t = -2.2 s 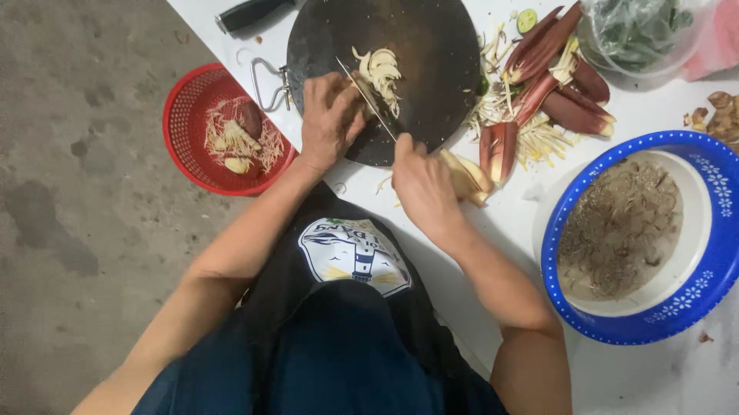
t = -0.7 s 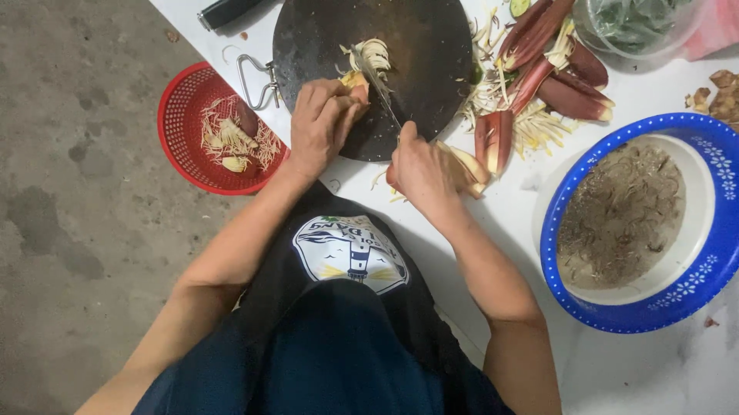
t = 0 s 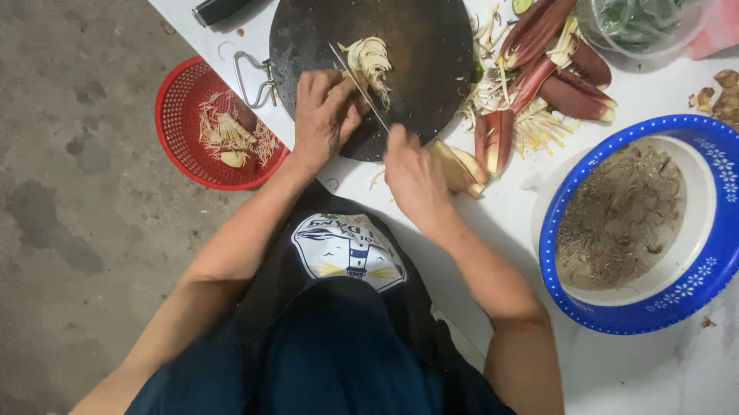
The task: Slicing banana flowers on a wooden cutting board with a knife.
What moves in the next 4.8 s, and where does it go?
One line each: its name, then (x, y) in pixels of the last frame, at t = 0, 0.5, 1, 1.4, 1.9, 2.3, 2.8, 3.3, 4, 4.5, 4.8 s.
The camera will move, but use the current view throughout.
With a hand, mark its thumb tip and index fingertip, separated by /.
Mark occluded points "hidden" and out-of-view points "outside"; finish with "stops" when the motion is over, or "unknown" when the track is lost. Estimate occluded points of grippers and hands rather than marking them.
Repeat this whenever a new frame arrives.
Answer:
wooden-handled kitchen knife: (373, 110) (380, 109) (378, 122) (366, 90) (367, 98) (379, 121) (380, 123) (380, 124) (364, 88) (376, 105) (382, 122)
right hand: (387, 153)/(399, 146) (401, 152)/(406, 147) (395, 167)/(408, 161) (383, 127)/(390, 121) (396, 143)/(396, 134) (395, 166)/(408, 162) (401, 171)/(414, 163) (397, 170)/(413, 165) (394, 142)/(391, 122) (396, 151)/(401, 142) (396, 173)/(411, 159)

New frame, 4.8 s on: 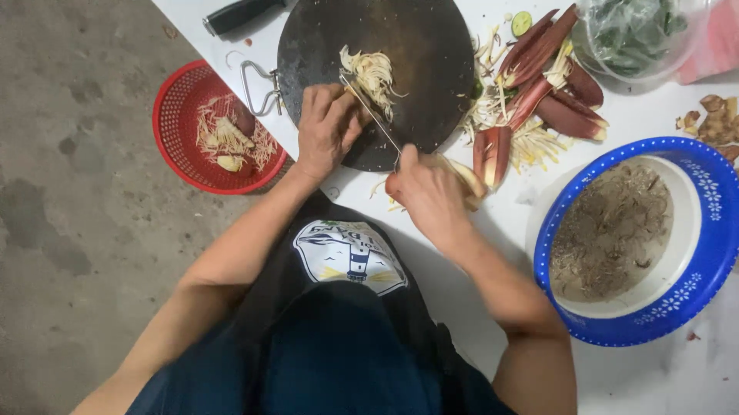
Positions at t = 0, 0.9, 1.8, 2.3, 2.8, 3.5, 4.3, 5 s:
wooden-handled kitchen knife: (385, 131) (362, 98) (383, 135) (367, 104) (378, 130) (373, 110) (381, 132) (381, 136)
right hand: (396, 181)/(412, 168) (389, 141)/(389, 129) (401, 176)/(413, 170) (396, 151)/(393, 135) (394, 173)/(405, 164) (399, 160)/(398, 143) (400, 181)/(412, 166) (395, 182)/(412, 170)

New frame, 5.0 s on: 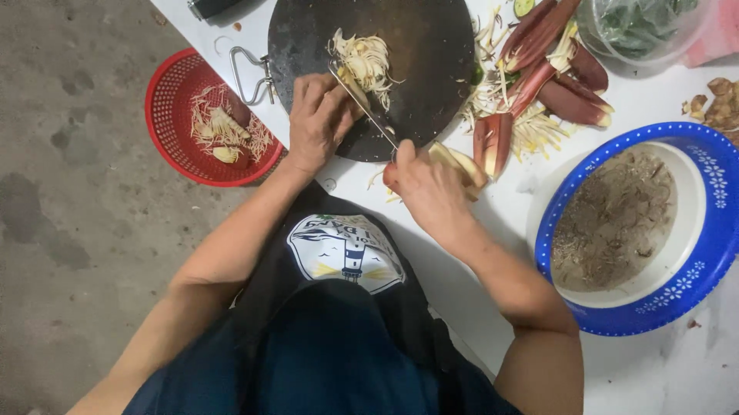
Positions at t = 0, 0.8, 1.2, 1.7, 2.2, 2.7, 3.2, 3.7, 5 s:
wooden-handled kitchen knife: (379, 126) (354, 86) (375, 117) (383, 130) (379, 126) (385, 102) (384, 128) (374, 105) (368, 100)
bunch of thin banana flower slices: (365, 61) (365, 61) (365, 61) (365, 61) (365, 61) (381, 60) (379, 66) stops
right hand: (394, 173)/(411, 161) (393, 147)/(386, 121) (400, 162)/(404, 149) (396, 176)/(414, 166) (396, 175)/(409, 164) (400, 147)/(414, 137) (398, 172)/(415, 164) (400, 161)/(404, 141) (399, 162)/(397, 131)

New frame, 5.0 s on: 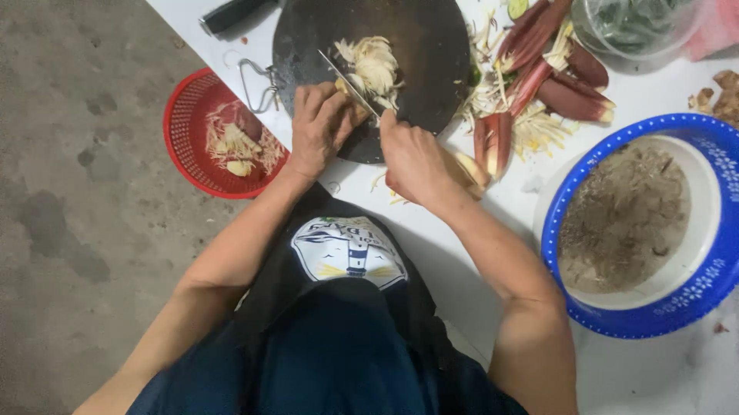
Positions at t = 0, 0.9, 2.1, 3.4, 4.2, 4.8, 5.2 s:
wooden-handled kitchen knife: (365, 101) (348, 82) (382, 135) (429, 14) (431, 47) stops
bunch of thin banana flower slices: (374, 66) (374, 66) (374, 66) (374, 66) (462, 101) (681, 231) (630, 191)
left hand: (351, 112)/(346, 90) (352, 112)/(349, 89) (355, 115)/(346, 92) (349, 111)/(342, 93) (349, 104)/(343, 89) (343, 100)/(343, 87) (343, 98)/(343, 84)
right hand: (398, 161)/(395, 130) (383, 122)/(382, 114) (394, 177)/(413, 167) (429, 43)/(447, 26) (463, 101)/(468, 81) (678, 225)/(695, 221) (623, 222)/(626, 213)

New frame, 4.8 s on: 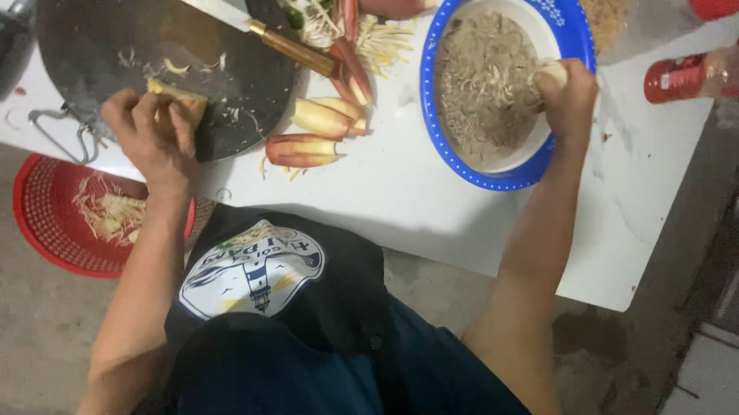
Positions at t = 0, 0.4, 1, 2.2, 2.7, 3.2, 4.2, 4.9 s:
wooden-handled kitchen knife: (246, 23) (246, 23) (246, 23) (246, 23) (243, 5) (241, 96) (248, 125) (221, 109)
bunch of thin banana flower slices: (547, 81) (497, 67) hidden hidden hidden hidden hidden hidden
right hand: (542, 77)/(553, 66) (506, 98)/(504, 90) (505, 89)/(507, 80) (302, 93)/(300, 64) (267, 55)/(252, 12) (266, 148)/(275, 124) (281, 150)/(287, 143) (258, 130)/(256, 124)

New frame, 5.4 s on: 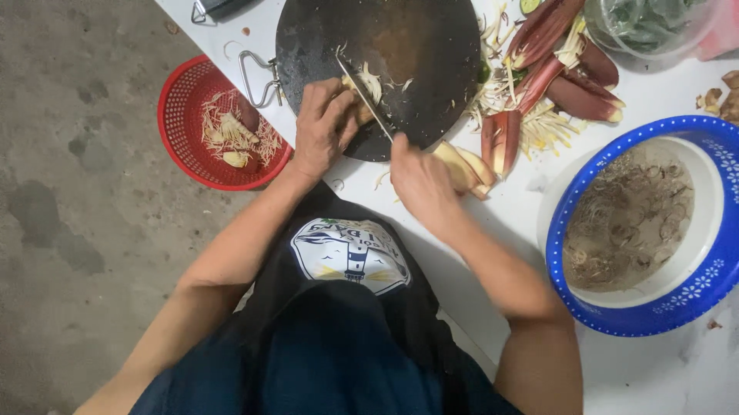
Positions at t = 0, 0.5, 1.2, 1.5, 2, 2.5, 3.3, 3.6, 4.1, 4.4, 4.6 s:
wooden-handled kitchen knife: (376, 116) (385, 137) (378, 114) (379, 134) (384, 137) (367, 105) (373, 123) (368, 116) (379, 133) (372, 115) (382, 136)
right hand: (398, 156)/(403, 155) (401, 176)/(413, 171) (399, 162)/(407, 153) (396, 174)/(410, 173) (404, 177)/(410, 174) (390, 150)/(398, 141) (400, 166)/(405, 164) (392, 152)/(398, 150) (397, 173)/(412, 168) (394, 156)/(405, 150) (398, 174)/(414, 172)

